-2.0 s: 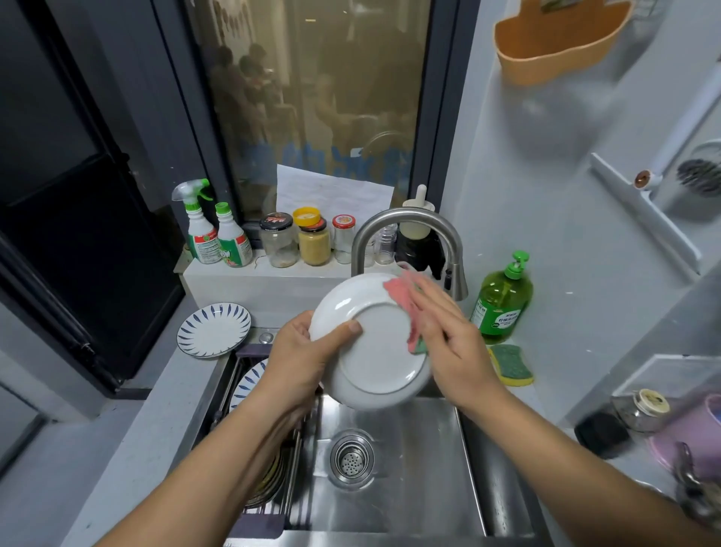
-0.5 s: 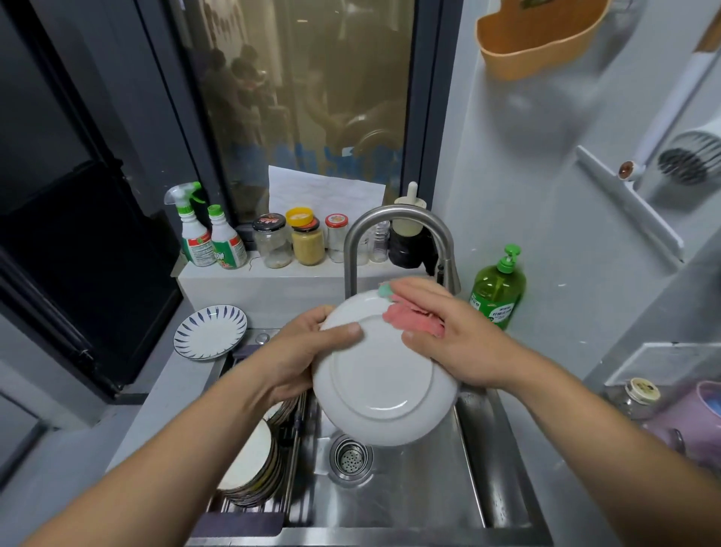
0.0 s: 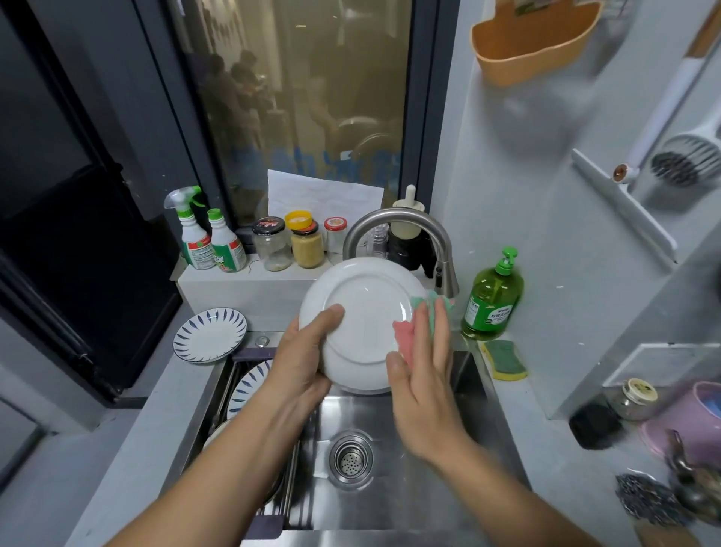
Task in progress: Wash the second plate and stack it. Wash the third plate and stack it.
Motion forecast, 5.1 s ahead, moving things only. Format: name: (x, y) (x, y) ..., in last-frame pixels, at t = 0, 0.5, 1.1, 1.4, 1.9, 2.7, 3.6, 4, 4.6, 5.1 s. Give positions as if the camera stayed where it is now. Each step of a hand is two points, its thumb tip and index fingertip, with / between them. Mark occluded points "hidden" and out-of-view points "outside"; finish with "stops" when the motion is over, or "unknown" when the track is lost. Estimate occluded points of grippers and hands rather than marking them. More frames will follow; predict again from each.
white plate with blue petal rim: (366, 325) (360, 309) (387, 334) (369, 325) (368, 322) (292, 341) (208, 337) stops
pink and green cleaning cloth: (412, 330) (411, 308) (408, 279) (420, 314) (425, 323) (319, 326) hidden hidden (250, 302) (295, 368)
left hand: (343, 313)/(343, 301) (343, 309)/(344, 306) (354, 327)/(360, 299) (352, 324)/(344, 301) (355, 325)/(344, 306) (260, 358)/(247, 311) (168, 315)/(178, 320) (179, 313)/(176, 318) (176, 315)/(173, 322) (232, 339)/(249, 358)
right hand: (395, 348)/(419, 300) (385, 317)/(423, 280) (403, 297)/(385, 257) (405, 329)/(422, 282) (409, 329)/(429, 303) (321, 306)/(307, 318) (233, 315)/(228, 323) (229, 314)/(231, 320) (240, 303)/(245, 307) (283, 368)/(293, 371)

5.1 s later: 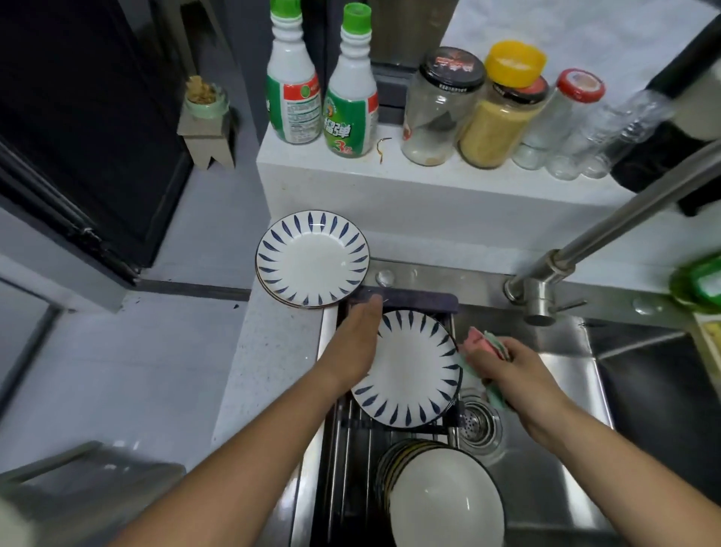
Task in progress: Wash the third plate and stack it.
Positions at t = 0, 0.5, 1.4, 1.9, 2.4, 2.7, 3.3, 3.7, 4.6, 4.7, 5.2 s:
white plate with blue petal rim: (406, 368) (405, 370) (404, 370) (405, 368) (413, 367) (432, 365) (584, 379) outside outside outside outside
pink and green cleaning cloth: (484, 351) (477, 361) (466, 361) (468, 360) (485, 358) (515, 362) outside outside outside outside outside
left hand: (380, 292)/(388, 313) (410, 297)/(393, 308) (408, 301)/(405, 330) (410, 296)/(405, 328) (415, 286)/(421, 336) (426, 272)/(415, 302) (521, 320)/(550, 334) outside outside outside outside
right hand: (464, 349)/(472, 350) (446, 363)/(463, 373) (455, 373)/(463, 368) (457, 372)/(463, 365) (467, 368)/(471, 364) (488, 365)/(490, 353) (682, 398)/(675, 401) outside outside outside outside

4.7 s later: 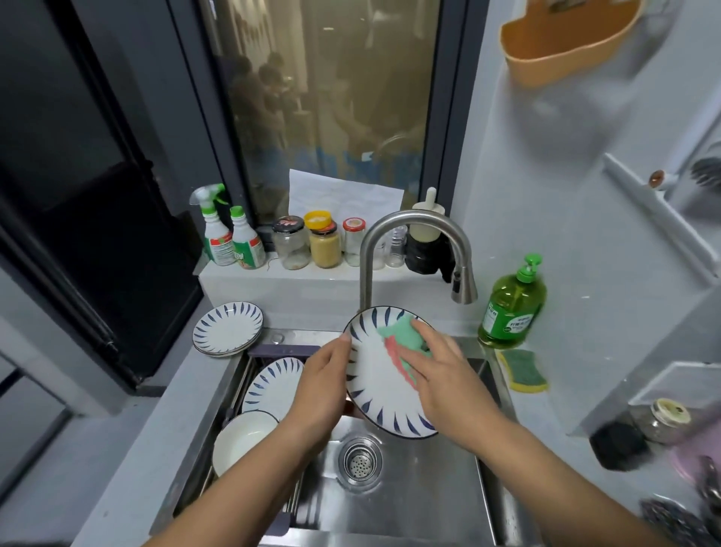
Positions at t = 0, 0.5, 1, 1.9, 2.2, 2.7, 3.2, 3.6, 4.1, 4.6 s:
white plate with blue petal rim: (394, 371) (370, 335) (369, 340) (388, 354) (368, 350) (368, 338) (379, 348) (381, 366) (401, 386) (398, 380)
pink and green cleaning cloth: (403, 344) (333, 377) (398, 339) (337, 358) (394, 311) (345, 374) (394, 383) (406, 369) (443, 366) (445, 325)
left hand: (347, 334)/(367, 356) (307, 311)/(335, 325) (315, 299)/(329, 332) (321, 323)/(347, 350) (310, 320)/(336, 332) (308, 300)/(337, 316) (323, 323)/(352, 332) (352, 355)/(380, 358) (365, 324)/(375, 360) (391, 370)/(376, 354)
right hand: (414, 376)/(387, 347) (363, 407)/(328, 372) (398, 380)/(390, 332) (341, 418)/(328, 366) (385, 357)/(391, 311) (370, 408)/(338, 375) (391, 426)/(384, 369) (390, 393)/(391, 353) (412, 374)/(415, 353) (436, 330)/(441, 304)

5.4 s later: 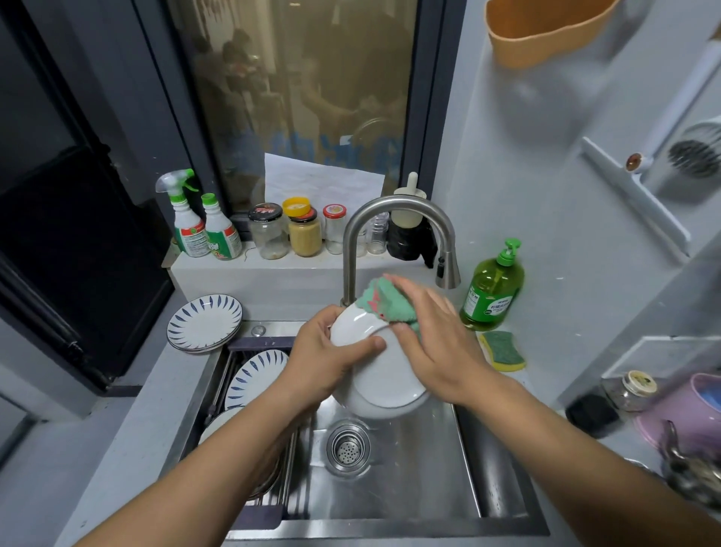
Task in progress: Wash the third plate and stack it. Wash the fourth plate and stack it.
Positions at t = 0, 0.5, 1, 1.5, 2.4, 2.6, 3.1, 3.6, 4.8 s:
white plate with blue petal rim: (383, 359) (383, 343) (372, 291) (376, 319) (373, 298) (376, 293) (396, 344) (358, 322) (200, 318)
pink and green cleaning cloth: (388, 301) (427, 287) (441, 287) (428, 276) (428, 301) (435, 299) (428, 284) (397, 376) (242, 305)
left hand: (381, 345)/(364, 325) (369, 334)/(354, 314) (351, 300)/(347, 288) (349, 296)/(347, 294) (356, 295)/(349, 287) (362, 297)/(357, 291) (372, 320)/(362, 302) (341, 323)/(318, 307) (152, 301)/(183, 307)
right hand: (398, 322)/(389, 283) (439, 305)/(430, 269) (406, 292)/(438, 263) (406, 301)/(408, 262) (402, 319)/(438, 280) (402, 303)/(442, 275) (415, 312)/(407, 269) (409, 323)/(399, 328) (241, 300)/(239, 313)

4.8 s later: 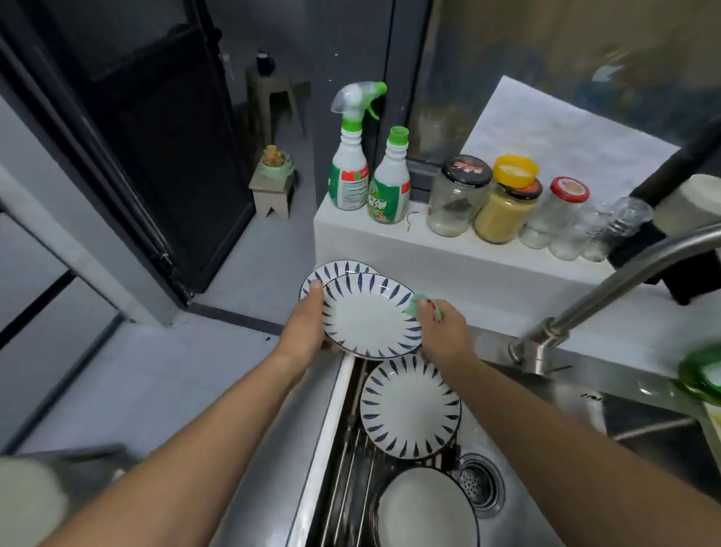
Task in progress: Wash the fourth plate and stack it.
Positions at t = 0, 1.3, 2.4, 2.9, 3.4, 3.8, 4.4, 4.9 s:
white plate with blue petal rim: (371, 316) (343, 296) stops
white plate with blue petal rim: (410, 406) (410, 406) (410, 401) (407, 405) (412, 406) (428, 403) (504, 400) (696, 488)
pink and green cleaning cloth: (422, 307) (390, 287) (463, 387) (455, 389) (459, 387) (488, 385) (592, 403) outside
left hand: (315, 279)/(347, 293) (312, 272)/(311, 272) (405, 341)/(403, 355) (417, 346)/(401, 361) (412, 343)/(405, 363) (404, 336)/(407, 355) (447, 348)/(471, 353) (605, 399)/(646, 421)
right hand: (424, 300)/(415, 316) (384, 282)/(377, 287) (446, 383)/(454, 386) (451, 394)/(453, 391) (455, 391)/(453, 385) (477, 389)/(472, 386) (569, 396)/(556, 387) outside

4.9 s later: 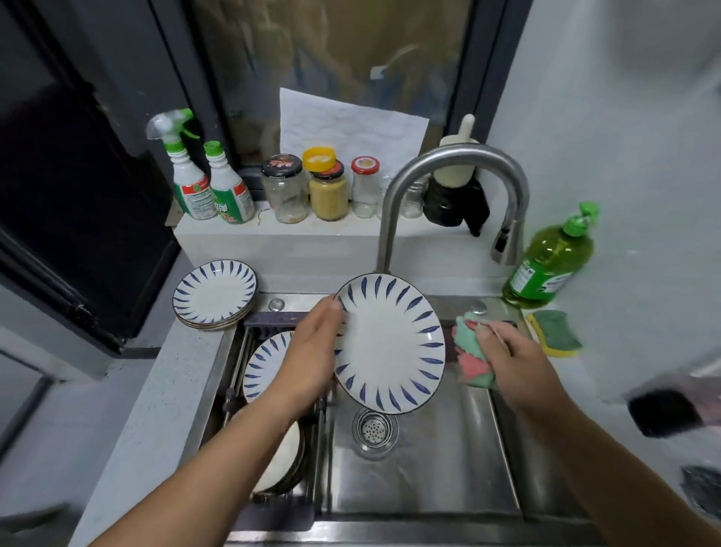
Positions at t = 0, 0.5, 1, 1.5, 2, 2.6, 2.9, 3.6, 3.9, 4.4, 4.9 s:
white plate with blue petal rim: (388, 343) (475, 368) (461, 349) (422, 328) (432, 326) (418, 296) (432, 320) (408, 324) (424, 331) (459, 348) (453, 352)
pink and green cleaning cloth: (473, 352) (483, 321) (429, 342) (386, 353) (439, 277) (403, 349) (470, 289) (456, 308) (448, 371) (539, 288) (481, 256)
left hand: (339, 302)/(361, 309) (439, 314)/(447, 299) (381, 310)/(413, 322) (336, 295)/(370, 306) (354, 283)/(391, 285) (328, 262)/(367, 269) (349, 281)/(385, 294) (336, 290)/(361, 308) (358, 316)/(384, 306) (425, 328)/(404, 305) (449, 336)/(421, 306)
right hand: (481, 329)/(467, 321) (492, 324)/(476, 296) (450, 405)/(402, 347) (409, 371)/(359, 355) (458, 326)/(418, 267) (438, 430)/(379, 355) (482, 341)/(454, 306) (456, 370)/(424, 307) (430, 392)/(420, 364) (498, 306)/(504, 270) (488, 289)/(484, 222)

